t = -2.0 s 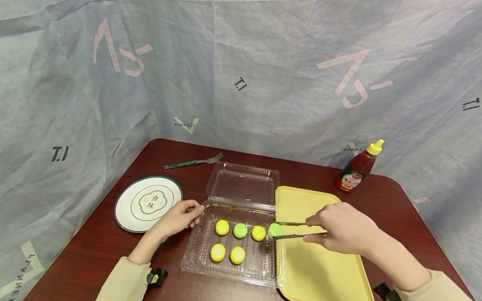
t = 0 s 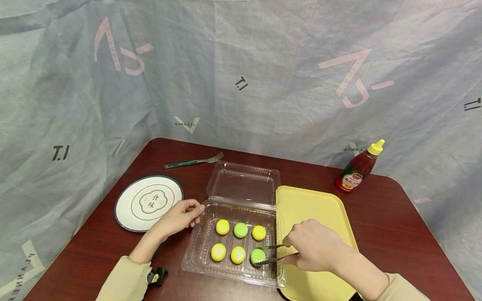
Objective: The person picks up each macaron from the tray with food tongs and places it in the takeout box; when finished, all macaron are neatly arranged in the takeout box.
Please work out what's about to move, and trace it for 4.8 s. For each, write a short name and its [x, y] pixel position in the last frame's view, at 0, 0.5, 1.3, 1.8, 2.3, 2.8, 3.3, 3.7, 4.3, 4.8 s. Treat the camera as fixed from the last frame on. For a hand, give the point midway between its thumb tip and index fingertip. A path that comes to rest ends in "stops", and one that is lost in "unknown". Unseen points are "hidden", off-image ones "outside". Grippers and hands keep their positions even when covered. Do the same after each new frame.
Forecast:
metal food tongs: [286, 252] [286, 252] [287, 251] [294, 246] [304, 237] [325, 224] [346, 213] [361, 214] [373, 216] [376, 222]
right hand: [291, 259] [288, 257] [293, 260] [298, 255] [305, 244] [327, 229] [349, 219] [363, 219] [374, 218] [376, 224]

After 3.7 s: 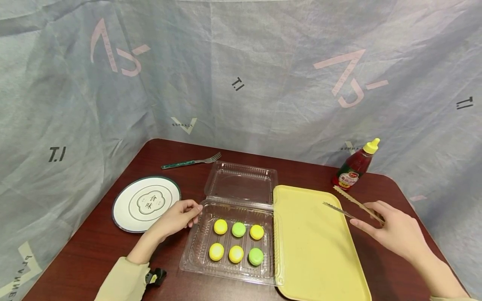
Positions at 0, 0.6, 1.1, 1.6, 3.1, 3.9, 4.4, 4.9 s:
metal food tongs: [357, 212] [369, 213] [372, 220] [372, 226] [372, 231] [375, 234] stops
right hand: [360, 216] [370, 216] [372, 222] [372, 228] [372, 227] [337, 203] [310, 195] [289, 189]

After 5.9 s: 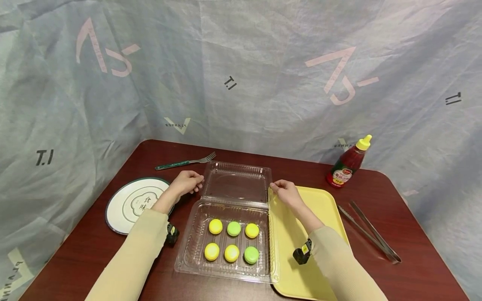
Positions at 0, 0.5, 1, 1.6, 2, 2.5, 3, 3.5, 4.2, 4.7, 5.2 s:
clear plastic takeout box with hinged lid: [232, 219] [232, 215] [234, 211] [233, 220] [231, 236] stops
left hand: [205, 179] [205, 173] [202, 166] [193, 181] [188, 212] [188, 236] [188, 238] [188, 238] [184, 249] [184, 251] [182, 254]
right hand: [274, 186] [276, 181] [281, 178] [289, 196] [288, 225] [282, 244] [280, 246] [280, 246] [282, 258] stops

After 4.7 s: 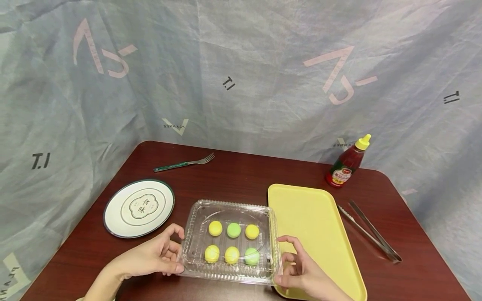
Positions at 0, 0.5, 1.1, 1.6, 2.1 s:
left hand: [184, 254] [182, 257] [179, 272] stops
right hand: [280, 259] [280, 261] [280, 283] stops

